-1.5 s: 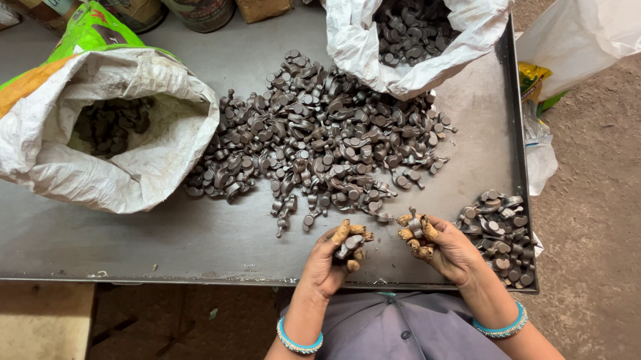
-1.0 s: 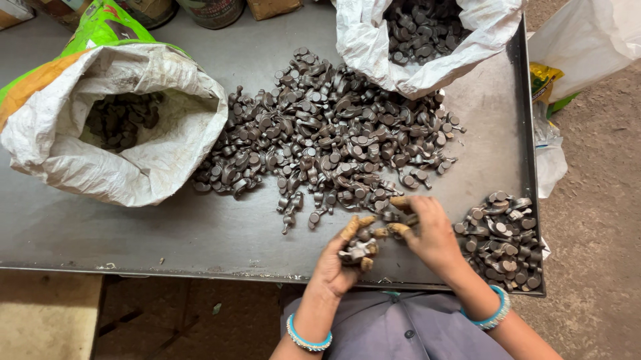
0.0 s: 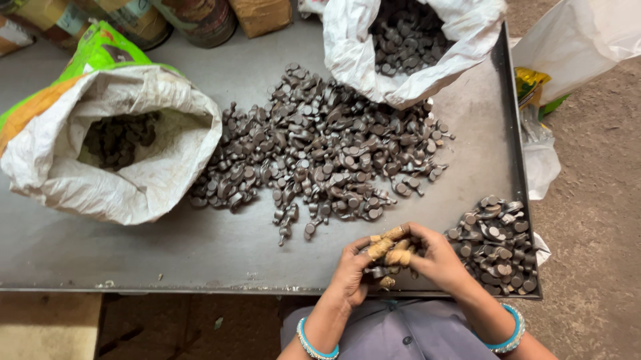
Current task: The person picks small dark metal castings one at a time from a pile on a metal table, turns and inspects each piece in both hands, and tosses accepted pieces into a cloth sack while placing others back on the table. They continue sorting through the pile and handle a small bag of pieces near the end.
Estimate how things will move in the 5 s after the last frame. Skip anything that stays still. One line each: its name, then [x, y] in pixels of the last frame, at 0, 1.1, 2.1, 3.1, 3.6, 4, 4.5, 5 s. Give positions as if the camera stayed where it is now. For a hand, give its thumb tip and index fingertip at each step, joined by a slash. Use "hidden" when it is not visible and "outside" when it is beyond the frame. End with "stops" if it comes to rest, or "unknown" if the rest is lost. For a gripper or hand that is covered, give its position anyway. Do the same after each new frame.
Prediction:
handful of dark metal castings: [376, 268] [355, 238] [364, 244] hidden hidden [352, 242] [343, 255] [349, 254]
small dark metal casting: hidden hidden hidden [378, 237] [418, 234] [415, 237] hidden hidden
small dark metal casting: hidden hidden hidden hidden [388, 220] [391, 222] [386, 221] [421, 232]
left hand: [378, 246]/[381, 239] [379, 236]/[378, 215] [387, 243]/[383, 233] [346, 227]/[328, 189] [383, 240]/[375, 206] [370, 237]/[368, 224] [343, 226]/[356, 235] [347, 224]/[362, 234]
right hand: [395, 254]/[393, 242] [403, 238]/[404, 226] [408, 236]/[399, 235] [387, 245]/[391, 229] [429, 231]/[414, 228] [426, 231]/[411, 229] [405, 237]/[389, 216] [430, 223]/[417, 221]

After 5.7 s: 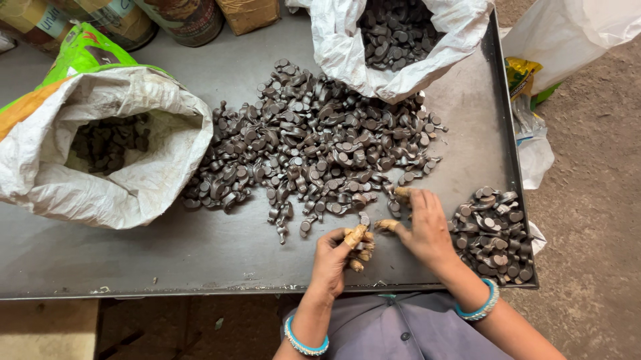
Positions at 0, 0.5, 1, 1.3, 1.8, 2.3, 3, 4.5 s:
handful of dark metal castings: [352, 252] [344, 251] [354, 253] [360, 256] [335, 247] [355, 251] [336, 245] [364, 250]
small dark metal casting: [395, 207] [398, 217] [407, 227] [365, 250] hidden hidden hidden hidden
small dark metal casting: [365, 219] [365, 219] [365, 219] [365, 219] [374, 215] [380, 222] hidden hidden
left hand: [358, 232]/[365, 235] [361, 247]/[361, 223] [363, 235]/[372, 227] [354, 226]/[375, 234] [356, 240]/[353, 227] [369, 237]/[369, 235] [332, 223]/[344, 225] [358, 227]/[374, 227]
right hand: [392, 221]/[407, 191] [408, 224]/[406, 210] [419, 223]/[401, 220] [385, 236]/[381, 224] [381, 219]/[380, 202] [400, 219]/[392, 209] [359, 210]/[358, 183] [388, 235]/[381, 226]

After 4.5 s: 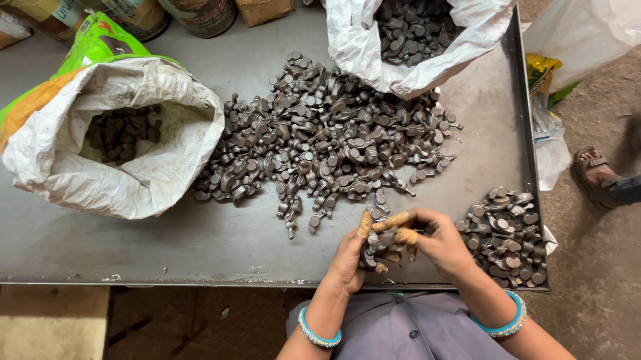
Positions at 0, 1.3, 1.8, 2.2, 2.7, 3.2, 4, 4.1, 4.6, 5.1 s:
handful of dark metal castings: [374, 248] [331, 231] [352, 238] [358, 239] [385, 248] hidden hidden hidden hidden hidden
small dark metal casting: hidden [378, 237] [417, 199] [417, 204] [392, 235] hidden hidden hidden hidden hidden
small dark metal casting: hidden hidden hidden hidden hidden hidden [389, 226] [391, 228] [394, 232] [376, 235]
left hand: [368, 225]/[384, 225] [321, 196]/[340, 203] [340, 211]/[361, 221] [349, 210]/[368, 220] [381, 223]/[396, 224] [381, 34]/[392, 32] [378, 234]/[374, 223] [379, 231]/[378, 224] [376, 229]/[378, 229] [366, 228]/[370, 223]
right hand: [399, 233]/[391, 224] [388, 245]/[385, 230] [417, 211]/[432, 191] [431, 210]/[425, 199] [412, 226]/[414, 211] [397, 223]/[379, 197] [397, 233]/[395, 216] [403, 226]/[397, 213] [408, 220]/[402, 218] [386, 232]/[382, 223]

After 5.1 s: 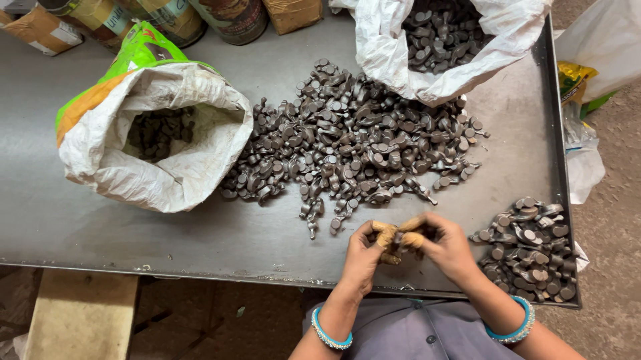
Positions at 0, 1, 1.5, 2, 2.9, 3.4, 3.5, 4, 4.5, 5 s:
small dark metal casting: hidden hidden hidden hidden [408, 234] [326, 224] [260, 206] hidden hidden hidden
left hand: [386, 232]/[390, 228] [376, 241]/[344, 211] [406, 246]/[398, 237] [265, 192]/[245, 178] [396, 229]/[402, 223] [339, 219]/[331, 208] [263, 194]/[257, 185] [370, 234]/[347, 206] [383, 245]/[355, 211] [394, 242]/[387, 233]
right hand: [407, 237]/[403, 229] [415, 222]/[420, 204] [416, 252]/[410, 225] [384, 199]/[383, 185] [427, 229]/[422, 222] [418, 234]/[409, 216] [414, 230]/[397, 207] [400, 232]/[400, 209] [426, 250]/[418, 224] [412, 258]/[409, 227]

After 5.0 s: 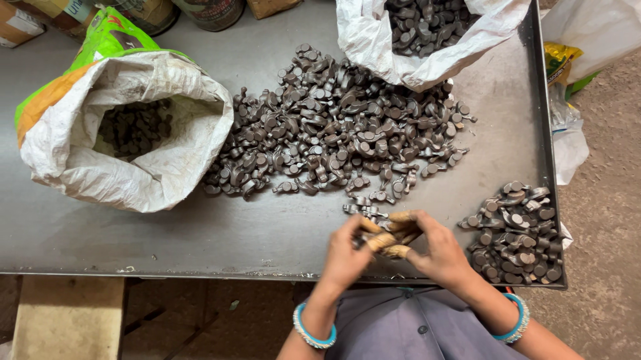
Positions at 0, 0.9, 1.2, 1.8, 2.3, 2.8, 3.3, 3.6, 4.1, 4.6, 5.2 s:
small dark metal casting: [397, 238] [407, 224] [400, 223] [405, 228] hidden hidden hidden hidden hidden hidden hidden
small dark metal casting: hidden hidden hidden hidden hidden [403, 212] [406, 225] [405, 230] [368, 244] [324, 217] hidden
left hand: [383, 233]/[376, 224] [396, 245]/[383, 222] [391, 239]/[384, 229] [388, 237]/[389, 235] [354, 228]/[357, 227] [355, 231]/[342, 220] [401, 239]/[394, 235] [392, 234]/[393, 237] [362, 223]/[368, 224] [314, 198]/[318, 200] [348, 212]/[344, 199]
right hand: [402, 248]/[397, 216] [418, 229]/[419, 206] [417, 226]/[410, 208] [420, 225]/[410, 216] [391, 212]/[373, 185] [414, 218]/[408, 203] [421, 226]/[413, 211] [420, 228]/[411, 216] [394, 234]/[393, 216] [393, 229]/[392, 203] [403, 224]/[401, 211]

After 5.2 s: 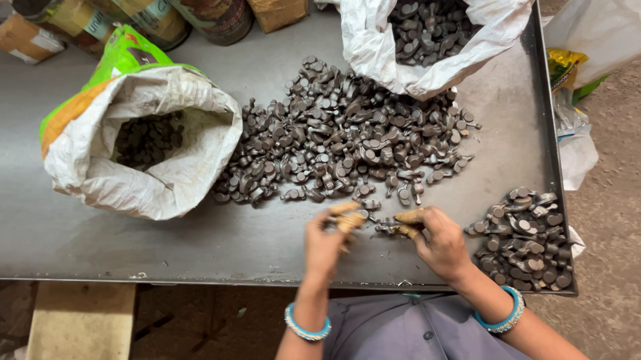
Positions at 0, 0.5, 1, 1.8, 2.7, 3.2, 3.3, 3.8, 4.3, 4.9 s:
small dark metal casting: hidden hidden [390, 230] [409, 220] [339, 234] hidden hidden hidden hidden hidden
small dark metal casting: hidden hidden hidden hidden [390, 214] [405, 233] [403, 234] [339, 234] hidden hidden
left hand: [354, 219]/[350, 206] [386, 235]/[386, 231] [220, 195]/[199, 177] [368, 224]/[375, 218] [365, 231]/[361, 211] [391, 231]/[387, 226] [388, 234]/[385, 225] [308, 222]/[331, 222] [393, 245]/[390, 239] [390, 239]/[398, 237]
right hand: [409, 230]/[407, 217] [408, 245]/[412, 229] [399, 240]/[392, 218] [423, 220]/[407, 214] [403, 223]/[402, 208] [422, 228]/[409, 223] [421, 230]/[407, 225] [387, 229]/[381, 210] [418, 218]/[417, 206] [422, 223]/[415, 217]

